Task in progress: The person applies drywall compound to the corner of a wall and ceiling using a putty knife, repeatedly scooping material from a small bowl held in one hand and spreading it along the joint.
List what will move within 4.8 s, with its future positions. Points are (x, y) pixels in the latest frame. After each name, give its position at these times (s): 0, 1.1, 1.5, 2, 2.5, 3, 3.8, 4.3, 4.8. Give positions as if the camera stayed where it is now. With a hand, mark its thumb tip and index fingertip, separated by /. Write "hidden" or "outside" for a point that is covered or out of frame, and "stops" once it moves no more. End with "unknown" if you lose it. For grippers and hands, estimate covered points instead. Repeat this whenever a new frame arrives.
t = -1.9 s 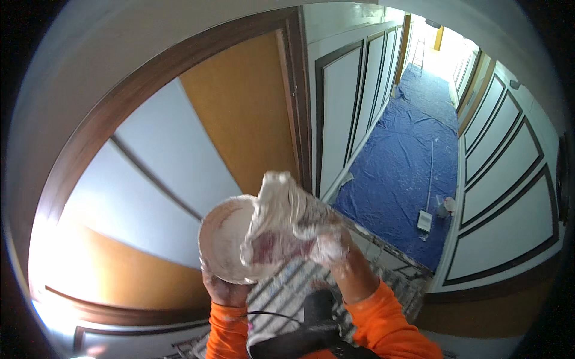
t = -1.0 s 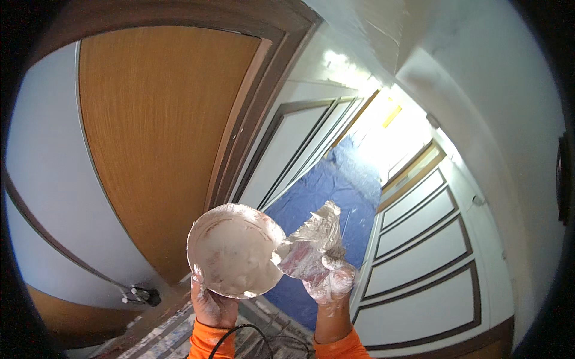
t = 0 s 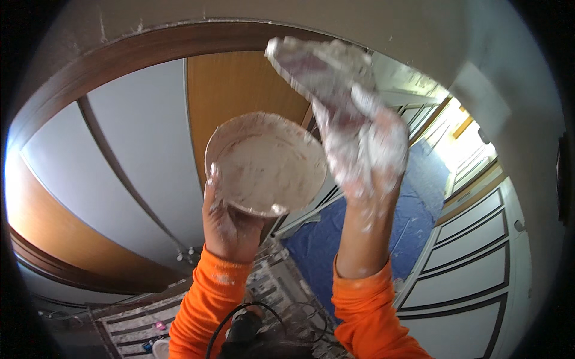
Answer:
small bowl of white compound: (266, 164) (270, 126) (267, 135) (256, 141) (271, 137) (264, 138) (264, 194) (249, 203) (203, 130)
compound-covered putty knife: (322, 74) (420, 49) (375, 75) (430, 101) (402, 59) (399, 30) (304, 200) (298, 200) (352, 21)
left hand: (210, 169)/(240, 148) (225, 120)/(258, 108) (226, 132)/(258, 120) (217, 136)/(249, 122) (227, 132)/(257, 117) (230, 132)/(256, 120) (232, 197)/(248, 180) (254, 217)/(237, 203) (154, 145)/(188, 114)
right hand: (368, 89)/(345, 61) (450, 85)/(394, 52) (410, 93)/(372, 71) (445, 114)/(409, 83) (417, 81)/(396, 58) (425, 52)/(395, 32) (336, 223)/(321, 189) (324, 188)/(307, 192) (384, 41)/(341, 20)

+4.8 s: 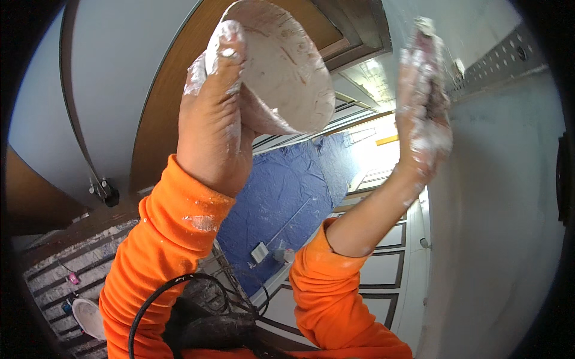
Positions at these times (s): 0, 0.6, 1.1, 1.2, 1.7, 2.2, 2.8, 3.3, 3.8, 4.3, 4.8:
small bowl of white compound: (277, 70) (291, 62) (272, 53) (279, 55) (293, 75) (230, 80) (235, 96) (256, 115) (253, 114) (247, 116) (216, 125)
compound-covered putty knife: (429, 63) (437, 100) (435, 48) (455, 58) (494, 119) (410, 49) (478, 98) (447, 72) (474, 149) (462, 74) (430, 113)
left hand: (196, 51)/(245, 32) (242, 16)/(271, 27) outside/(253, 15) (217, 1)/(259, 18) (211, 1)/(272, 13) (119, 50)/(211, 30) (141, 51)/(218, 41) (184, 71)/(228, 57) (176, 74)/(223, 55) (166, 80)/(221, 60) (129, 96)/(189, 68)
right hand: (439, 94)/(422, 54) (447, 147)/(441, 89) (441, 92)/(440, 41) (456, 108)/(454, 56) (482, 194)/(478, 130) (415, 80)/(415, 48) (477, 153)/(467, 103) (456, 112)/(439, 68) (466, 177)/(468, 139) (465, 115)/(458, 78) (434, 146)/(427, 110)

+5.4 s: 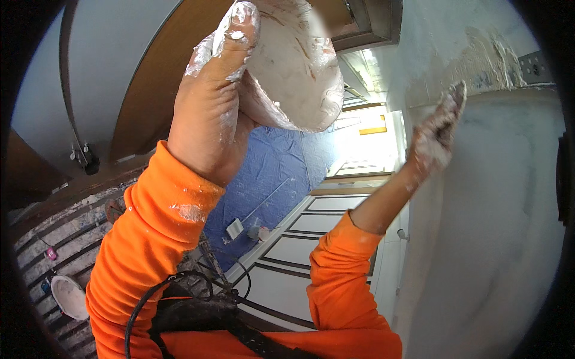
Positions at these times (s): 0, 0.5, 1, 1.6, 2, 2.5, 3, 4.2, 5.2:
small bowl of white compound: (289, 66) (284, 76) (314, 84) (323, 87) (323, 87) (334, 85) (325, 77) (300, 97) (291, 77)
compound-covered putty knife: (454, 106) (429, 82) (461, 139) (448, 96) (451, 131) (453, 93) (427, 90) (394, 156) (365, 86)
left hand: (238, 19)/(268, 24) (239, 36)/(266, 36) (282, 41)/(296, 44) (294, 50)/(306, 50) (304, 54)/(311, 57) (315, 53)/(322, 56) (296, 41)/(305, 44) (244, 74)/(257, 62) (236, 56)/(247, 41)
right hand: (452, 128)/(450, 104) (432, 98)/(430, 79) (456, 150)/(453, 124) (449, 114)/(444, 92) (448, 152)/(449, 124) (456, 117)/(448, 90) (427, 123)/(424, 96) (394, 192)/(417, 152) (381, 126)/(370, 94)

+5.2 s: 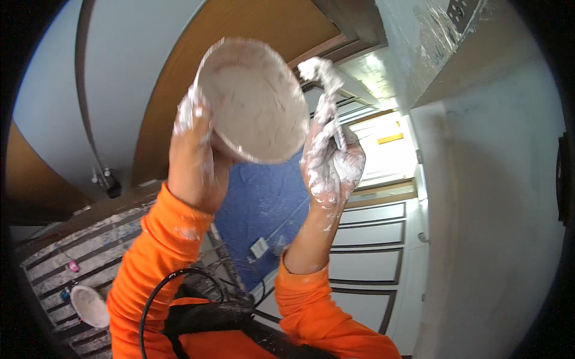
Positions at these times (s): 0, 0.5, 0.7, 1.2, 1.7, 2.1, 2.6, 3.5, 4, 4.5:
small bowl of white compound: (252, 101) (339, 50) (342, 54) (305, 48) (297, 53) (301, 65) (280, 66) (281, 78) stops
compound-covered putty knife: (327, 94) (436, 57) (456, 87) (423, 44) (425, 99) (439, 62) (401, 62) (413, 84) (452, 100) (411, 53)
left hand: (203, 95)/(220, 78) outside outside outside (265, 5)/(292, 13) (267, 15)/(291, 21) (246, 21)/(274, 27) (246, 36)/(273, 37) (238, 36)/(264, 34) (246, 42)/(263, 41)
right hand: (350, 128)/(332, 101) (455, 95)/(440, 59) (469, 128)/(452, 83) (432, 78)/(424, 47) (432, 135)/(419, 93) (458, 97)/(440, 63) (410, 96)/(402, 70) (426, 122)/(411, 86) (463, 135)/(447, 90) (409, 76)/(407, 51)

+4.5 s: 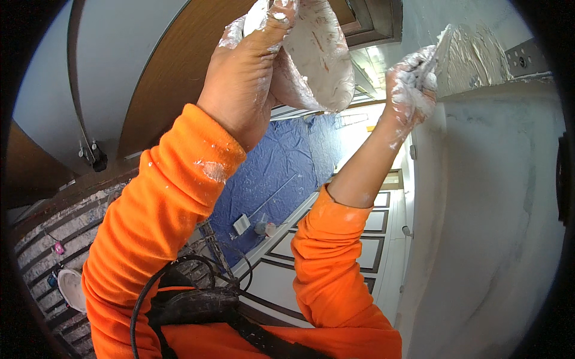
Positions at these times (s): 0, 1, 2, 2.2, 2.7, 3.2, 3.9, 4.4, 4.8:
small bowl of white compound: (312, 56) (303, 69) (295, 44) (260, 33) (322, 24) (299, 16) (299, 16) (270, 24) (279, 27)
compound-covered putty knife: (437, 56) (412, 77) (426, 65) (461, 27) (502, 58) (430, 31) (514, 90) (454, 44) (482, 79)
left hand: (290, 9)/(298, 13) (276, 22)/(286, 24) (250, 0)/(274, 6) outside outside outside outside outside outside
right hand: (431, 77)/(433, 53) (420, 94)/(413, 74) (452, 123)/(437, 73) (472, 75)/(459, 24) (508, 117)/(499, 65) (431, 64)/(428, 34) (511, 167)/(509, 101) (454, 66)/(452, 37) (480, 116)/(484, 86)

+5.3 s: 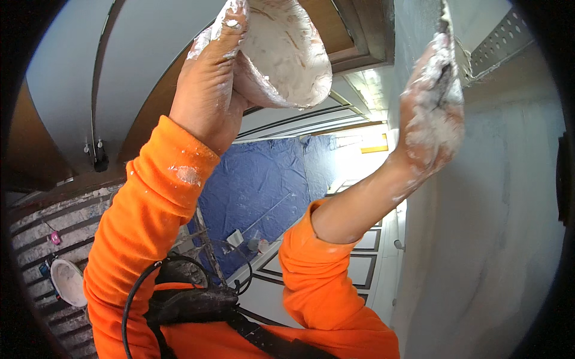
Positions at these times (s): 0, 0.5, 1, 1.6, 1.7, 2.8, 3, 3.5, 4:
small bowl of white compound: (283, 54) (281, 50) (271, 50) (261, 53) (260, 53) (246, 46) (246, 41) (250, 42) (251, 47)
compound-covered putty knife: (446, 49) (465, 86) (440, 41) (477, 105) (454, 91) (490, 135) (419, 59) (456, 50) (493, 103)
left hand: (231, 8)/(257, 17) (221, 2)/(250, 11) (209, 3)/(244, 13) (197, 10)/(238, 13) unknown
right hand: (461, 90)/(443, 41) (460, 138)/(456, 91) (445, 69)/(442, 34) (469, 171)/(470, 113) (445, 144)/(443, 95) (475, 188)/(474, 127) (422, 103)/(414, 61) (451, 101)/(446, 54) (492, 159)/(489, 105)

